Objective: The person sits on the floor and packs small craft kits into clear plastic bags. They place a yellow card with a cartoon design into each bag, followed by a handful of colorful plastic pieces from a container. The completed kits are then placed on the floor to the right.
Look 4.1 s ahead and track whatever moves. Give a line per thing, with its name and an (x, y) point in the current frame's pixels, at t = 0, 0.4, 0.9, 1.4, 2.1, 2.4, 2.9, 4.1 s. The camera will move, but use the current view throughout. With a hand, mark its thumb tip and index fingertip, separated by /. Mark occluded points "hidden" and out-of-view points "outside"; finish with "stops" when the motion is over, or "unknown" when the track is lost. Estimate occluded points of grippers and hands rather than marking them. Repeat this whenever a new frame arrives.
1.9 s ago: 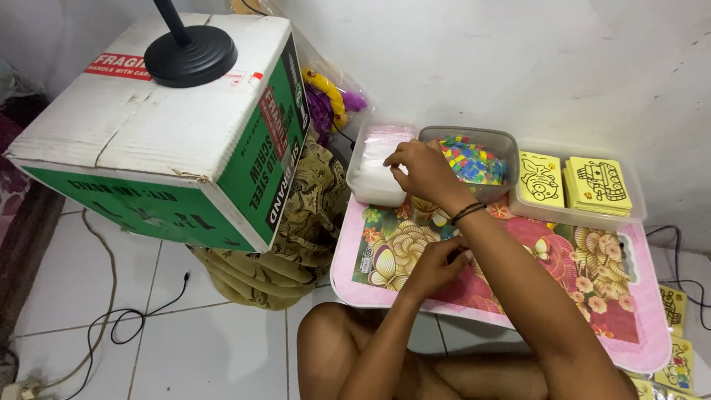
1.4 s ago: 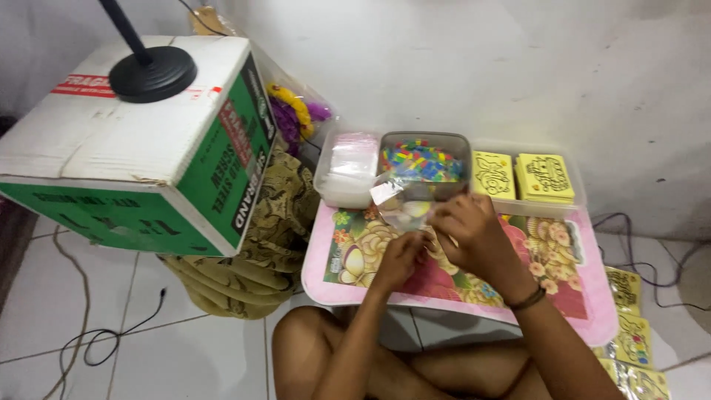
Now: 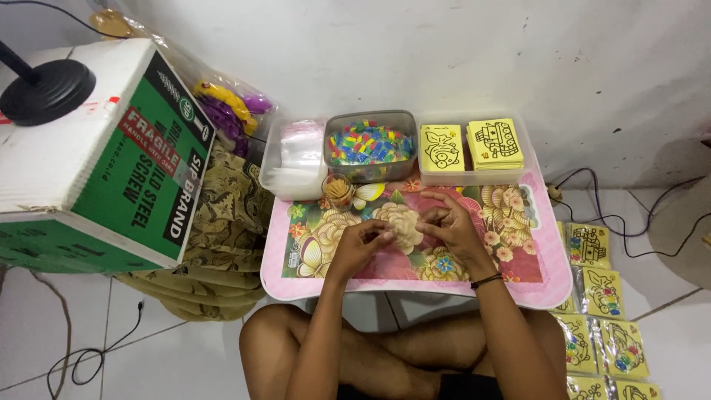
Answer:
yellow card with cartoon fish: (442, 148) (442, 148) (442, 148) (442, 148) (442, 148) (442, 148) (436, 147) (453, 198)
right hand: (416, 228)/(423, 192) (422, 225)/(424, 228) (432, 210)/(412, 216) (450, 201)/(428, 223) (445, 199)/(432, 211) (409, 170)/(408, 167) (446, 162)/(441, 144) (478, 210)/(477, 197)

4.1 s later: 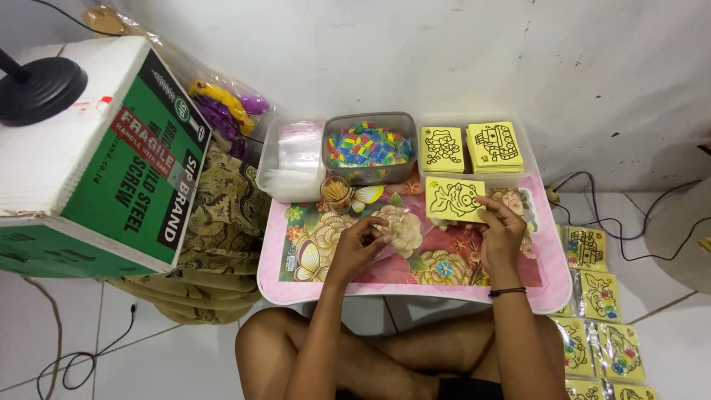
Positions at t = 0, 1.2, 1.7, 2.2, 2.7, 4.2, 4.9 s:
clear plastic zip bag: (405, 239) (399, 244) (401, 248) (410, 246) (409, 245) (416, 230) (405, 217)
yellow card with cartoon fish: (455, 200) (443, 212) (432, 228) (418, 241) (405, 252) (407, 232) (390, 223)
left hand: (389, 241)/(387, 226) (390, 240)/(387, 225) (391, 247)/(391, 223) (394, 249)/(395, 220) (396, 249)/(396, 219) (380, 233)/(384, 220) (373, 226)/(378, 215)
right hand: (480, 211)/(479, 198) (470, 213)/(475, 195) (459, 220)/(458, 204) (447, 227)/(442, 219) (431, 251)/(428, 228) (446, 225)/(441, 226) (459, 207)/(446, 216)

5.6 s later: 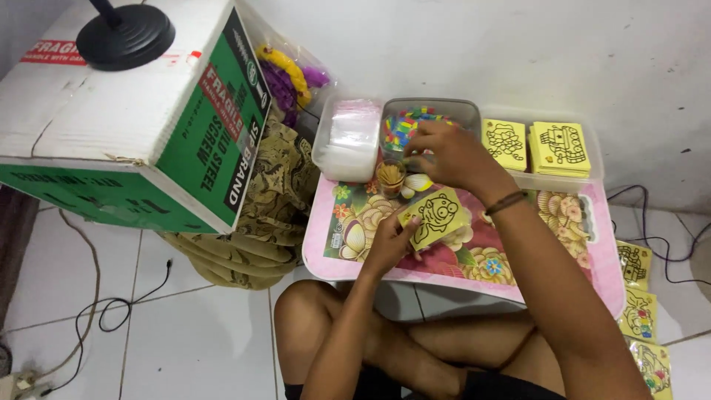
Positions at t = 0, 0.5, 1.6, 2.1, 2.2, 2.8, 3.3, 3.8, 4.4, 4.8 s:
clear plastic zip bag: (442, 214) (441, 214) (439, 210) (439, 214) (440, 217) (436, 222) (437, 228) (438, 229) (439, 228) (439, 217)
yellow card with cartoon fish: (433, 218) (434, 216) (430, 214) (429, 217) (430, 221) (428, 225) (428, 230) (429, 232) (430, 231) (430, 220)
small packet of colorful pieces: hidden hidden (451, 118) (508, 189) (508, 198) (448, 211) (438, 229) (426, 223) (421, 220) (416, 212)
left hand: (416, 220)/(417, 208) (419, 219)/(423, 214) (415, 217)/(418, 209) (409, 215)/(411, 217) (410, 216)/(410, 220) (412, 219)/(413, 220) (416, 224)/(416, 220) (419, 227)/(419, 220) (416, 223)/(419, 224) (407, 213)/(414, 206)
right hand: (413, 160)/(412, 156) (424, 135)/(420, 138) (461, 118)/(458, 112) (529, 179)/(527, 168) (527, 190)/(527, 180) (467, 207)/(469, 197) (451, 223)/(452, 192) (443, 217)/(439, 216) (438, 224)/(445, 226) (489, 147)/(492, 140)

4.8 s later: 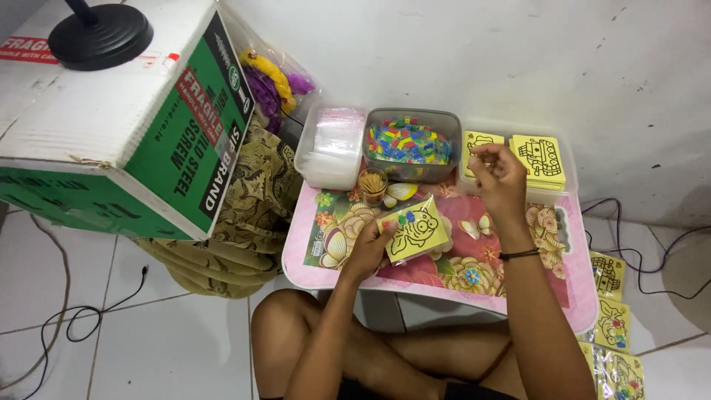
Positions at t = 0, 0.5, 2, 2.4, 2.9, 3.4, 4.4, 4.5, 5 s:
clear plastic zip bag: (423, 227) (416, 237) (422, 228) (420, 235) (420, 235) (418, 236) (425, 223) (442, 218) (432, 238)
yellow card with cartoon fish: (414, 230) (410, 241) (411, 232) (409, 236) (410, 237) (410, 238) (417, 228) (435, 222) (428, 246)
small packet of colorful pieces: (401, 221) (391, 227) (399, 223) (400, 225) (401, 225) (401, 227) (404, 223) (427, 224) (432, 255)
thin wooden stick: hidden hidden (469, 221) (437, 233) hidden hidden hidden hidden hidden
left hand: (392, 222)/(399, 216) (396, 225)/(401, 220) (396, 221)/(402, 229) (396, 221)/(399, 230) (395, 222)/(399, 232) (400, 246)/(395, 229) (403, 239)/(399, 221) (404, 238)/(406, 224) (411, 253)/(410, 221)
right hand: (471, 159)/(474, 152) (386, 195)/(382, 194) (487, 224)/(487, 218) (448, 239)/(448, 225) (431, 240)/(433, 232) (432, 238)/(429, 234) (450, 224)/(488, 190) (466, 220)/(500, 199) (455, 227)/(466, 191)

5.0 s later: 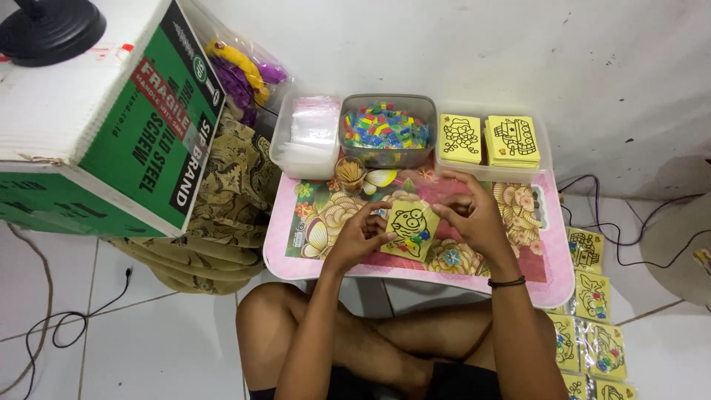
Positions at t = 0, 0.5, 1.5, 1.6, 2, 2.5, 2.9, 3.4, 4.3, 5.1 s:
clear plastic zip bag: (413, 221) (413, 220) (411, 234) stops
right hand: (435, 209)/(445, 172) (430, 225)/(433, 190) (432, 226)/(440, 194) (429, 227)/(432, 203) (430, 224)/(433, 216) (428, 222)/(433, 216) (442, 209)/(435, 215) (435, 224)/(432, 210) (438, 216)/(437, 206) (431, 218)/(434, 208)

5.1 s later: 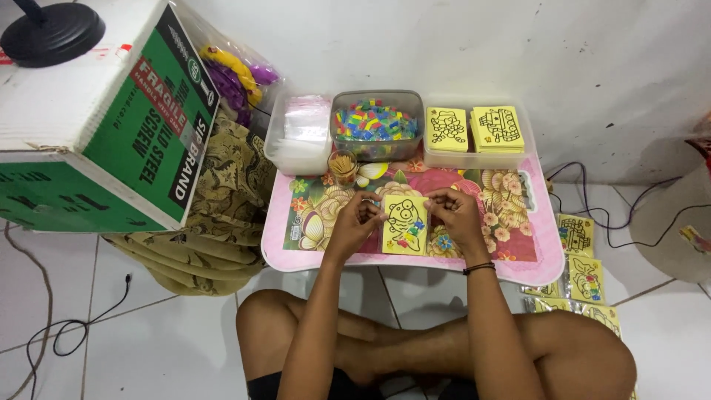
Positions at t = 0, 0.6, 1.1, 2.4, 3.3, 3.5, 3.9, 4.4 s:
clear plastic zip bag: (404, 220) (404, 221) (404, 220) (403, 216) (446, 194) (529, 193) (603, 241) (545, 263)
yellow card with cartoon fish: (404, 224) (404, 225) (404, 224) (403, 220) (445, 198) (529, 194) (603, 242) (544, 264)
small packet of colorful pieces: (411, 232) (412, 233) (412, 233) (412, 228) (453, 206) (536, 204) (609, 252) hidden
right hand: (423, 205)/(425, 195) (423, 202)/(426, 190) (425, 201)/(426, 191) (421, 209)/(425, 184) (462, 193)/(466, 180) (556, 194)/(562, 181) (624, 241)/(632, 230) (550, 256)/(548, 251)

